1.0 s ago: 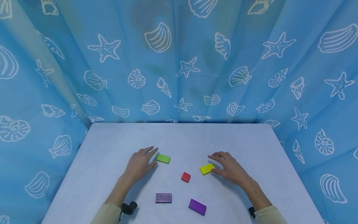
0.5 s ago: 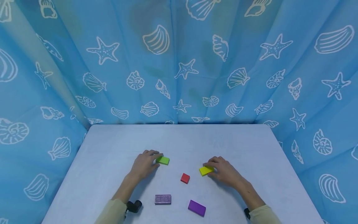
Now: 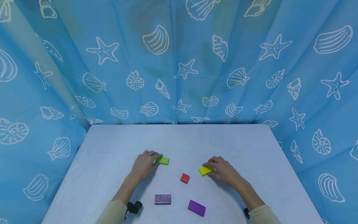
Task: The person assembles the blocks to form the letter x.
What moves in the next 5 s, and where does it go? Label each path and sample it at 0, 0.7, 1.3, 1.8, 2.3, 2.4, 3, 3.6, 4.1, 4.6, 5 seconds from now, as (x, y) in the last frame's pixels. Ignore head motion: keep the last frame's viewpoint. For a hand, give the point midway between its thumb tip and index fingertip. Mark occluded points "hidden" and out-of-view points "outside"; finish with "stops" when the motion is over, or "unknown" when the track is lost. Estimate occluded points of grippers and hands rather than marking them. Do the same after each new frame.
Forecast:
green rectangular block: (163, 161) (162, 161) (165, 165) (169, 168) (171, 169) (172, 170) (174, 172) stops
yellow rectangular block: (206, 170) (207, 170) (206, 171) (204, 174) (202, 176) (201, 177) (197, 181) stops
left hand: (164, 158) (164, 159) (166, 162) (170, 164) (172, 166) (172, 167) (175, 169) (176, 170) stops
right hand: (207, 168) (207, 168) (207, 170) (205, 173) (202, 175) (201, 175) (198, 179) (197, 181) stops

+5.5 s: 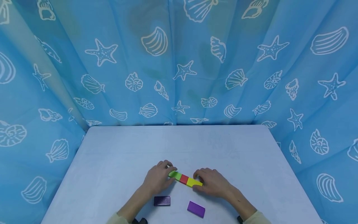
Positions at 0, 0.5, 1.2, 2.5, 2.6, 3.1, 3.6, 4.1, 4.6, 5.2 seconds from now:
green rectangular block: (175, 175) (174, 173) (176, 171) (179, 166) stops
yellow rectangular block: (194, 184) (195, 184) (194, 185) (186, 189) stops
left hand: (180, 172) (191, 184) (190, 185) (185, 174) stops
right hand: (195, 181) (198, 181) (196, 182) (188, 182) (187, 182) (187, 183) (186, 182) (186, 183) (192, 194) (197, 206)

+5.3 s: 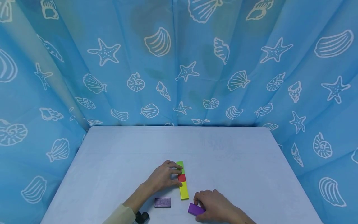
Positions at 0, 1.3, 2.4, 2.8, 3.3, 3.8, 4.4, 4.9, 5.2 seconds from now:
bright purple rectangular block: (196, 211) (194, 180) (192, 177) stops
right hand: (197, 208) (194, 177) (193, 174) stops

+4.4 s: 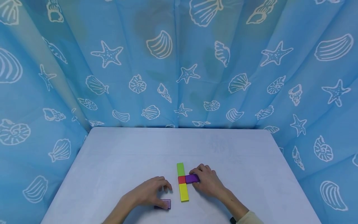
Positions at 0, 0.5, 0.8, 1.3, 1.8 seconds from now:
glossy dark purple rectangular block: (163, 204) (163, 204) (165, 200) (168, 187) (172, 182)
left hand: (174, 195) (169, 201) (171, 198) (174, 186) (177, 181)

